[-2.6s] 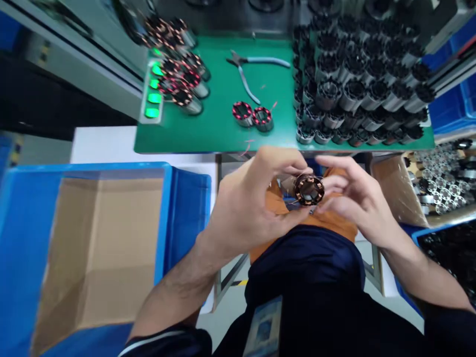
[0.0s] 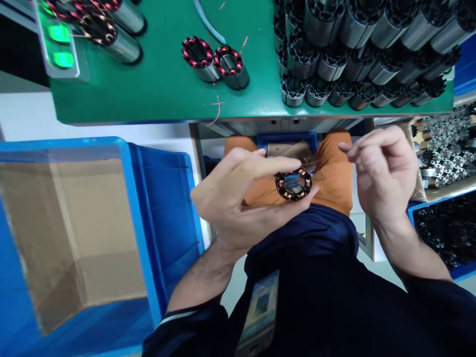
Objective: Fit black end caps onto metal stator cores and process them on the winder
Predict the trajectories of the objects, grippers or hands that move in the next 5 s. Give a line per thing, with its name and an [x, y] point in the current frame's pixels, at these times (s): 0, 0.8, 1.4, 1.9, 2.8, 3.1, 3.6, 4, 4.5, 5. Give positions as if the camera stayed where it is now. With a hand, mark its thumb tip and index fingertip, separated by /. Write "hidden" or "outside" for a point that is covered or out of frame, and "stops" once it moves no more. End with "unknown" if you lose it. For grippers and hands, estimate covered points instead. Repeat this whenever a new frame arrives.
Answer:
stator core with copper windings: [294, 183] [293, 185] [303, 181] [303, 198] [311, 192] [297, 189] [294, 194] [296, 199] [221, 101] [217, 66]
left hand: [315, 184]/[304, 168] [323, 193]/[305, 165] [303, 183]/[303, 174] [318, 210]/[326, 193] [315, 198]/[315, 193] [307, 191]/[312, 188] [307, 198]/[311, 183] [304, 198]/[307, 192] [235, 109]/[227, 107] [214, 76]/[179, 47]
right hand: [343, 159]/[341, 156] [296, 181]/[295, 168] [308, 204]/[321, 195] [334, 199]/[330, 189] [312, 211]/[333, 204] [328, 165]/[338, 177] [321, 198]/[349, 189] [316, 200]/[340, 207] [310, 211]/[306, 210] [316, 219]/[306, 214]

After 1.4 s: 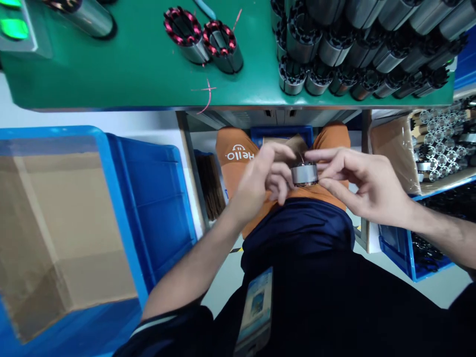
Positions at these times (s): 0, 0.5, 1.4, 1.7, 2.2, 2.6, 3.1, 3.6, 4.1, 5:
stator core with copper windings: [303, 175] [305, 191] [313, 183] [300, 182] [295, 187] [299, 193] [207, 84] [203, 43] stops
stator core with copper windings: [86, 15] [86, 15] [86, 15] [86, 15] [86, 15] [86, 15] [86, 15] [86, 15] [45, 2] [313, 164]
left hand: [303, 177]/[302, 168] [318, 205]/[327, 187] [315, 192]/[316, 187] [307, 185]/[313, 182] [306, 193]/[311, 176] [303, 192]/[308, 186] [226, 97]/[218, 94] [201, 58]/[157, 19] [99, 20]/[80, 19] [317, 174]/[311, 81]
right hand: [308, 198]/[321, 189] [337, 193]/[332, 182] [313, 206]/[333, 199] [330, 157]/[339, 170] [322, 192]/[351, 182] [317, 194]/[340, 201] [307, 206]/[303, 205] [313, 213]/[303, 209] [305, 216]/[294, 209] [325, 154]/[309, 121]

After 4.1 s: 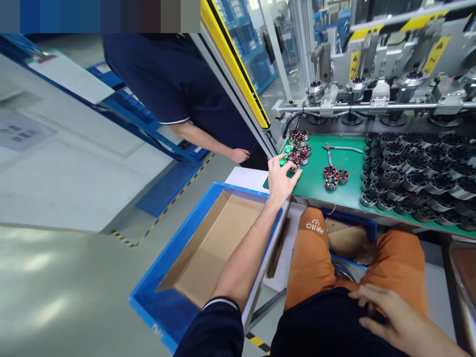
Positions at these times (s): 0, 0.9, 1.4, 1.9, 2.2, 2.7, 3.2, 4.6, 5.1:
stator core with copper windings: [291, 168] [378, 251] [392, 248] [410, 245] [387, 247] [374, 263] [377, 254] [365, 253] [365, 248]
left hand: [299, 171]/[295, 171] [380, 261]/[380, 215] [386, 269]/[383, 236] [355, 255]/[356, 259] [375, 248]/[373, 244] [370, 257]/[368, 251] [351, 246]/[340, 233] [376, 263]/[366, 243] [379, 260]/[360, 244]
right hand: [361, 317]/[350, 301] [387, 247]/[377, 225] [403, 243]/[384, 237] [417, 246]/[403, 233] [391, 252]/[387, 239] [374, 272]/[371, 254] [380, 258]/[380, 233] unknown

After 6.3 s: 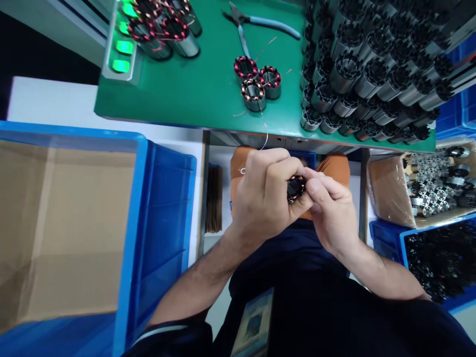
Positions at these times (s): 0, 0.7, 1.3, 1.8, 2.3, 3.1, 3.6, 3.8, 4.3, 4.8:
stator core with copper windings: [296, 187] [294, 190] [297, 192] [317, 202] [313, 201] [311, 191] [320, 193] [325, 184] [320, 185] [290, 184]
left hand: [321, 189]/[307, 167] [307, 186]/[305, 176] [320, 195]/[315, 189] [321, 210]/[327, 200] [331, 227]/[330, 193] [315, 197]/[322, 190] [317, 201]/[330, 186] [315, 188]/[330, 191] [311, 189]/[328, 186] [292, 191]/[293, 178]
right hand: [301, 178]/[299, 177] [295, 183]/[299, 179] [310, 198]/[312, 203] [324, 209]/[335, 211] [377, 188]/[377, 160] [345, 207]/[348, 193] [336, 193]/[366, 211] [347, 201]/[355, 199] [357, 212]/[357, 197] unknown

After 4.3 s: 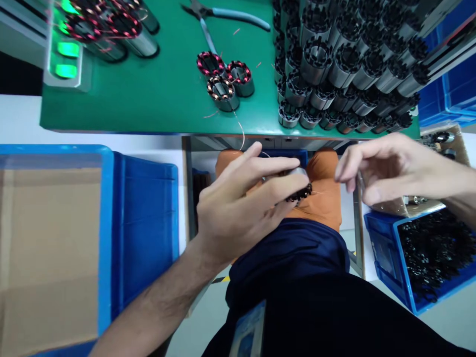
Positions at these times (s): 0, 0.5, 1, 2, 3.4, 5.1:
stator core with copper windings: [297, 185] [264, 187] [185, 83] stops
stator core with red windings: [100, 40] [100, 40] [100, 40] [293, 173] [304, 168] [301, 193]
left hand: [292, 191]/[307, 185] [272, 195]/[269, 180] [185, 93]/[157, 69] [287, 190]/[289, 151] [285, 177]/[279, 157] [315, 216]/[306, 172]

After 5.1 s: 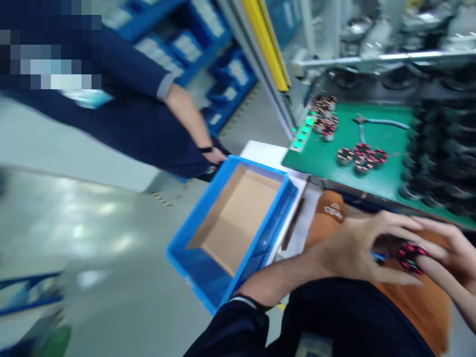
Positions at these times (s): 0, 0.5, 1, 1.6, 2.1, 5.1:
stator core with red windings: [411, 257] [395, 253] [371, 254] [380, 237] [370, 233] hidden
left hand: [423, 288]/[425, 241] [410, 281]/[416, 217] [405, 276]/[389, 249] [412, 250]/[397, 229] [402, 245]/[385, 225] unknown

